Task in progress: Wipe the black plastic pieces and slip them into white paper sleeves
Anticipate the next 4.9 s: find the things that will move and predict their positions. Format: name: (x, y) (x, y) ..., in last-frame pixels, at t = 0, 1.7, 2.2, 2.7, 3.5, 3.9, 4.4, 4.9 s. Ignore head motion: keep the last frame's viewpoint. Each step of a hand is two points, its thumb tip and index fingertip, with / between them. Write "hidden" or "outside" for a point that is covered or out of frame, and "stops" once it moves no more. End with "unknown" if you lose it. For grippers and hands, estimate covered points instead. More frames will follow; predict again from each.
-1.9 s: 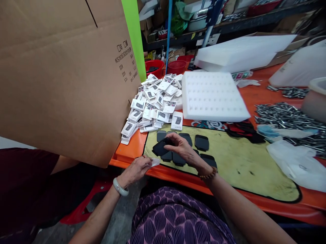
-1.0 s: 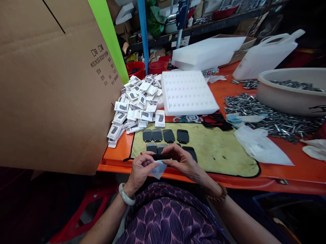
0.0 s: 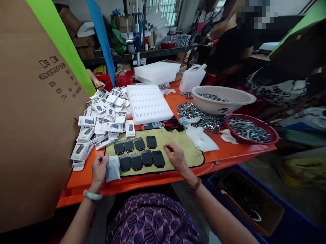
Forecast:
white paper sleeve: hidden (177, 134) hidden hidden (149, 173) (137, 181) (117, 194) (116, 184)
left hand: (108, 156)/(106, 160) (93, 84)/(98, 88) (91, 81)/(98, 87) (101, 84)/(105, 88) (145, 158)/(141, 168) (134, 172)/(134, 176) (121, 184)/(118, 189) (117, 182)/(117, 186)

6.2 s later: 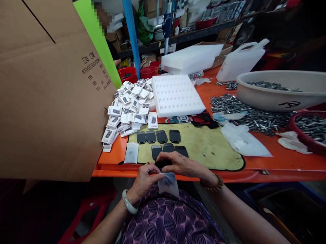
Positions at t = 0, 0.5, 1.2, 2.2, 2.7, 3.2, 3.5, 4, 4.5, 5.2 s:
black plastic piece: (163, 164) (156, 159) hidden hidden hidden hidden hidden hidden hidden hidden
white paper sleeve: (169, 184) (158, 176) (156, 163) (145, 147) (143, 150) stops
white paper sleeve: hidden hidden hidden hidden (173, 153) (169, 164) (172, 169) (174, 176) (149, 169) (145, 167)
white paper sleeve: hidden hidden hidden hidden hidden (178, 179) (178, 176) (179, 172) (179, 168) (173, 158)
left hand: (164, 174)/(160, 176) (156, 164)/(152, 167) (153, 156)/(150, 161) (155, 148)/(154, 147) (175, 150)/(174, 151) (163, 150)/(164, 153) (165, 154)/(165, 157) (165, 157)/(161, 163) (150, 164)/(149, 166) (147, 163)/(147, 166)
right hand: (162, 168)/(157, 165) (160, 164)/(164, 165) (158, 158)/(162, 160) (246, 140)/(243, 142) (176, 159)/(176, 158) (167, 151)/(169, 153) (166, 155)/(169, 157) (169, 159)/(172, 165) (171, 153)/(172, 151) (156, 155)/(156, 145)

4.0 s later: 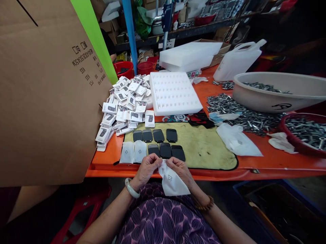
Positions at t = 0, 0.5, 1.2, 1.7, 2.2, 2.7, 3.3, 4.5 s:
black plastic piece: (153, 150) (153, 150) (152, 154) (152, 155) (157, 150) (165, 158) (161, 161) hidden
white paper sleeve: (172, 179) (144, 171) (140, 169) (142, 170) (154, 170) (159, 170) (172, 168) (156, 149)
white paper sleeve: (176, 174) (176, 170) (170, 158) (171, 158) (168, 162) (176, 171) (181, 176) (167, 162)
left hand: (163, 159)/(158, 165) (147, 165)/(145, 168) (144, 164)/(143, 167) (143, 166)/(144, 168) (153, 167)/(153, 168) (166, 169)/(163, 171) (168, 168)/(163, 170) (167, 158)/(164, 163)
right hand: (167, 161)/(170, 167) (169, 154)/(170, 151) (153, 155)/(153, 145) (153, 157)/(153, 147) (161, 148)/(162, 144) (166, 156)/(165, 153) (169, 166)/(167, 157) (166, 147)/(167, 146)

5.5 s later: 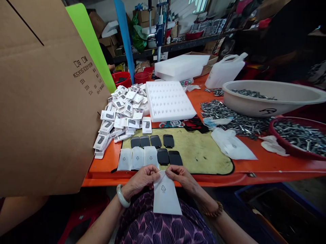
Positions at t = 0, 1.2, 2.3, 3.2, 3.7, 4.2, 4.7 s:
white paper sleeve: (166, 194) (159, 174) (161, 180) (166, 165) (165, 156) stops
left hand: (160, 173)/(157, 176) (158, 172)/(160, 175) (164, 165)/(158, 168) (163, 158)/(158, 161) (153, 158)/(151, 157) (158, 160)/(155, 160) (161, 161)/(157, 161)
right hand: (165, 170)/(169, 178) (163, 161)/(163, 154) (170, 167)/(173, 166) (167, 167)/(169, 157) (164, 153)/(164, 150) (230, 144)/(226, 146) (235, 146)/(232, 148)

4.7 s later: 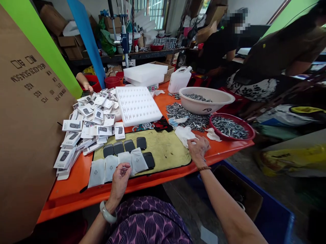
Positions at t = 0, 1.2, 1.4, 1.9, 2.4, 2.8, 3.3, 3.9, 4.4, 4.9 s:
black plastic piece: (149, 160) (149, 160) (149, 160) (148, 160) (154, 153) (142, 170) (136, 167) hidden hidden hidden
white paper sleeve: (96, 173) (96, 173) (96, 173) (96, 173) (96, 173) (96, 173) (96, 173) (96, 173) (96, 173) (86, 171)
white paper sleeve: (190, 140) (137, 193) (141, 191) (137, 184) (139, 178) (141, 183) (137, 192) (135, 184) (113, 187) (96, 175)
left hand: (132, 167)/(129, 167) (135, 169)/(134, 177) (135, 170)/(137, 180) (138, 180)/(136, 186) (140, 179)/(140, 181) (143, 180)/(141, 183) (138, 172)/(135, 175) (132, 181)/(129, 183) (111, 188)/(110, 179) (87, 177)/(86, 176)
right hand: (190, 140)/(188, 142) (140, 174)/(145, 184) (141, 175)/(143, 185) (149, 165)/(148, 156) (156, 153)/(159, 146) (144, 171)/(143, 164) (147, 174)/(150, 173) (143, 172)/(147, 173) (111, 185)/(116, 175) (99, 177)/(103, 171)

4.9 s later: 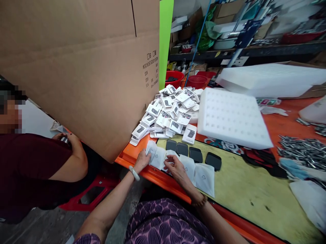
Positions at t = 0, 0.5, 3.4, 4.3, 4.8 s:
white paper sleeve: (172, 155) (172, 155) (172, 155) (174, 160) (148, 169)
white paper sleeve: (187, 167) (187, 167) (187, 167) (183, 168) (158, 176)
left hand: (152, 154)/(150, 152) (155, 161)/(151, 153) (110, 161)/(108, 162) (178, 165)/(173, 161) (155, 175)/(148, 166)
right hand: (164, 162)/(166, 158) (159, 159)/(163, 152) (189, 158)/(188, 157) (185, 156)/(185, 160) (158, 162)/(160, 164)

